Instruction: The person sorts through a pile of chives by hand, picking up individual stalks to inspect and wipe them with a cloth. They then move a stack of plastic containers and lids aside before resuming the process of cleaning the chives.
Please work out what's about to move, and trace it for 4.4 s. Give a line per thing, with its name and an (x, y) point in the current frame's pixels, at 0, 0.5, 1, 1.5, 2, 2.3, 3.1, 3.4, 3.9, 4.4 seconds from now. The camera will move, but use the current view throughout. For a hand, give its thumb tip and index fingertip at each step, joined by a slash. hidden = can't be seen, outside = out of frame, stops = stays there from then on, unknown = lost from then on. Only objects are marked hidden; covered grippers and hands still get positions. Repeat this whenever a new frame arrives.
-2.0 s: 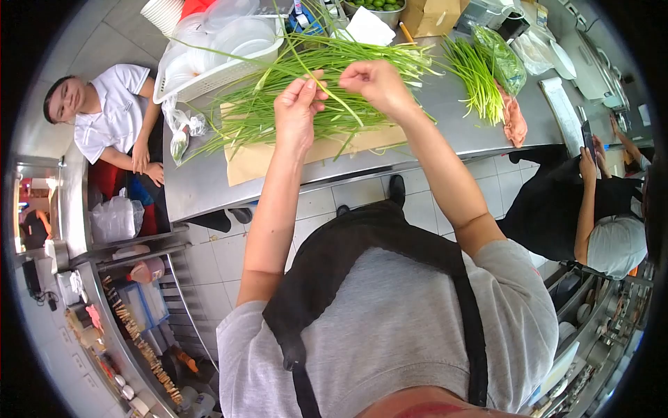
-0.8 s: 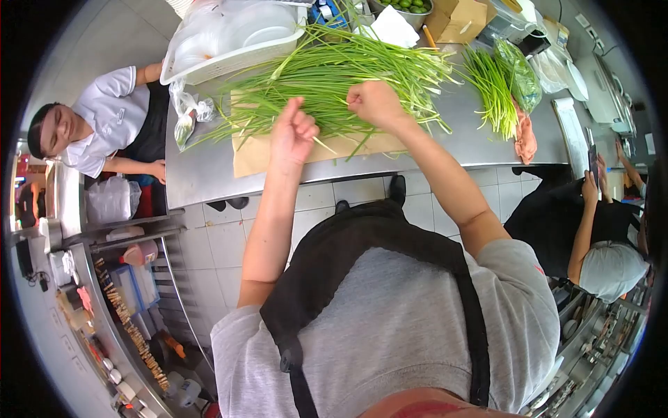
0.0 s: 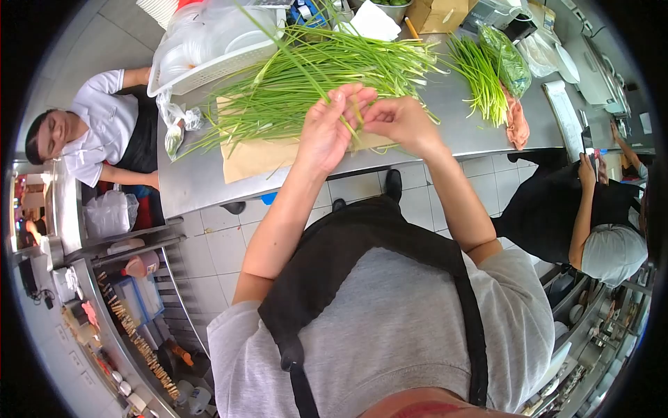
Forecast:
small bunch of chives: (324, 96) (264, 135) (284, 117) (316, 109) (313, 86) (317, 95) (293, 92) (293, 89) (251, 103) (252, 123)
single chive stalk: hidden hidden outside (356, 66) (329, 73) (325, 79) (303, 74) (309, 76) hidden hidden
left hand: (335, 91)/(353, 87) (243, 112)/(265, 106) (283, 94)/(296, 89) (328, 84)/(337, 82) (340, 74)/(350, 71) (312, 76)/(341, 71) (307, 70)/(315, 62) (308, 69)/(322, 63) (244, 83)/(254, 75) (264, 113)/(259, 105)
right hand: (367, 122)/(368, 117) (360, 66)/(353, 66) outside (398, 94)/(394, 90) (370, 97)/(366, 96) (364, 93)/(363, 96) (335, 98)/(333, 90) (332, 95)/(329, 88) (411, 70)/(410, 69) (339, 78)/(326, 78)

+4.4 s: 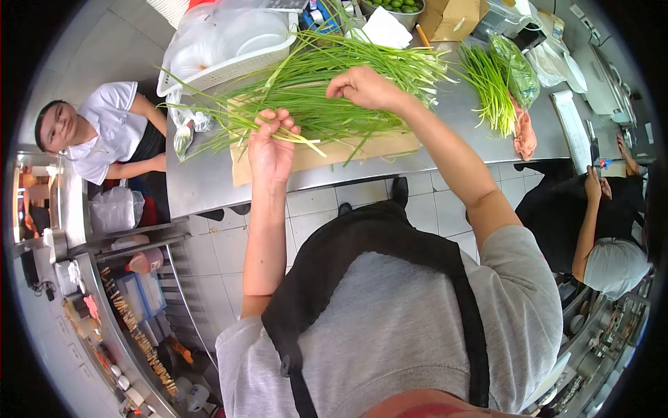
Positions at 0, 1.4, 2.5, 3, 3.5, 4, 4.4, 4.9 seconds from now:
small bunch of chives: (263, 129) (320, 131) (320, 107) (299, 109) (298, 120) (308, 120) (311, 122) (309, 115)
left hand: (275, 119)/(270, 111) (331, 114)/(343, 107) (348, 90)/(350, 86) (308, 86)/(312, 85) (302, 97)/(306, 96) (320, 98)/(325, 95) (320, 100)/(326, 98) (319, 92)/(326, 85)
right hand: (350, 86)/(338, 85) (381, 89)/(377, 88) (371, 108)/(370, 108) (407, 87)/(406, 84) (387, 90)/(380, 87) (384, 82)/(379, 82) (387, 86)/(381, 87) (400, 51)/(401, 51)

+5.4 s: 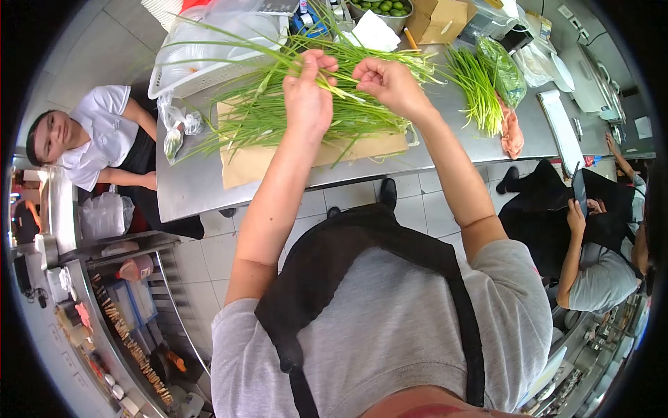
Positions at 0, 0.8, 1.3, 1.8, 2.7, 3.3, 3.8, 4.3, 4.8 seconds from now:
small bunch of chives: (301, 71) (282, 94) (289, 98) (282, 101) (305, 114) (307, 114) (309, 116) (314, 75) (314, 78)
left hand: (309, 54)/(320, 49) (273, 72)/(286, 65) (276, 80)/(289, 74) (267, 84)/(281, 81) (302, 95)/(314, 94) (308, 96)/(321, 93) (309, 97)/(320, 94) (334, 53)/(340, 47) (326, 59)/(336, 56)
right hand: (362, 81)/(361, 76) (367, 85)/(368, 82) (347, 103)/(348, 99) (380, 83)/(381, 80) (364, 96)/(366, 94) (372, 98)/(368, 95) (406, 29)/(404, 24) (360, 70)/(353, 74) (355, 99)/(361, 97)

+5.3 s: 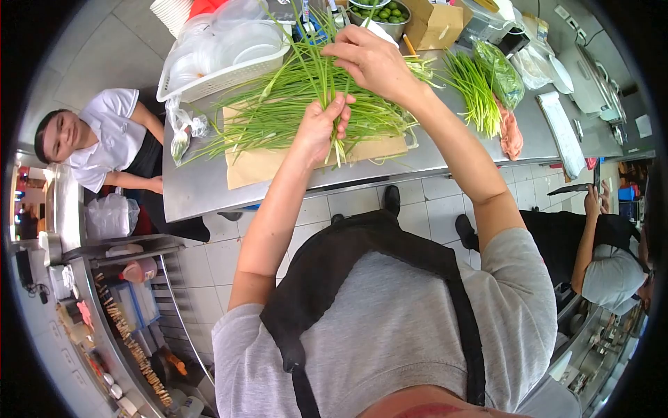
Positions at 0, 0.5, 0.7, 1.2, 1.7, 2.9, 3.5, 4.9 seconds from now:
small bunch of chives: (327, 94) (315, 89) (304, 95) (321, 113) (303, 114) (304, 98) (313, 87) (297, 97)
left hand: (343, 93)/(352, 98) (329, 88)/(339, 98) (317, 97)/(326, 106) (333, 112)/(337, 124) (310, 112)/(311, 127) (319, 87)/(327, 78) (337, 72)/(340, 72) (298, 75)/(311, 68)
right hand: (342, 60)/(335, 53) (374, 28)/(373, 26) (378, 52)/(368, 50) (323, 93)/(316, 75) (376, 48)/(378, 50) (398, 71)/(392, 66) (361, 91)/(361, 86) (362, 111)/(363, 112)

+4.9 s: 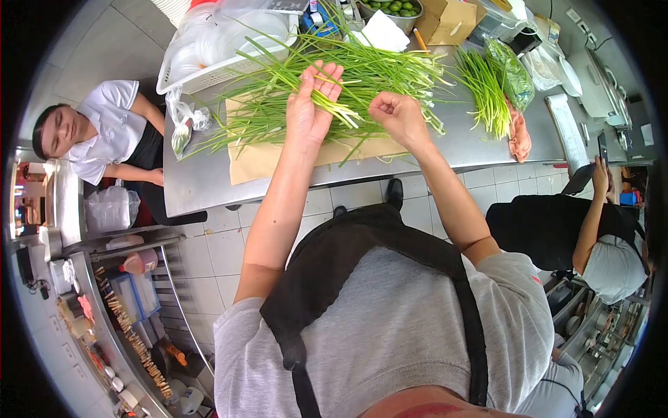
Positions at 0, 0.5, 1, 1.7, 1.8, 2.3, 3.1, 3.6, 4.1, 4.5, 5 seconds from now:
small bunch of chives: (305, 91) (294, 98) (272, 115) (297, 133) (296, 133) (285, 132) (299, 134) (303, 135) (331, 143) (312, 131) (291, 124)
left hand: (306, 68)/(320, 61) (285, 75)/(300, 76) (259, 96)/(272, 94) (295, 113)/(308, 114) (292, 114)/(305, 114) (280, 117)/(291, 115) (298, 116)/(310, 117) (299, 116)/(311, 117) (332, 124)/(344, 129) (314, 114)/(326, 118) (287, 105)/(301, 104)
right hand: (373, 107)/(374, 109) (395, 87)/(393, 83) (395, 88)/(391, 88) (361, 96)/(355, 79) (362, 82)/(357, 66) (383, 54)/(383, 48) (362, 91)/(355, 85) (359, 61)/(360, 59) (375, 81)/(370, 78) (365, 82)/(360, 81) outside

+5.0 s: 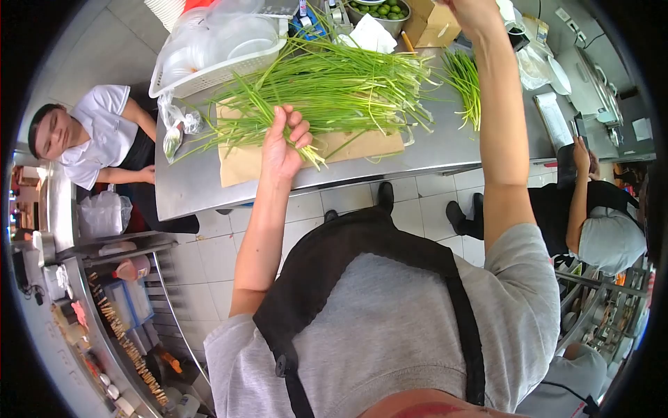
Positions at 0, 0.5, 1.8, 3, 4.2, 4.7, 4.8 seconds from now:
small bunch of chives: (280, 125) (307, 111) (324, 92) (308, 91) (303, 101) (301, 112) (306, 109)
single chive stalk: hidden (334, 77) (349, 69) (325, 81) (319, 98) (319, 91) (320, 91)
left hand: (275, 107)/(289, 106) (315, 86)/(320, 83) (351, 84)/(345, 82) (331, 80)/(329, 76) (317, 91)/(323, 92) (309, 94)/(322, 89) (323, 96)/(331, 91)
right hand: outside (375, 101)/(372, 99) (360, 88)/(356, 88) (364, 94)/(363, 88) (379, 98)/(377, 84) (338, 107)/(341, 105) (338, 107)/(342, 105)

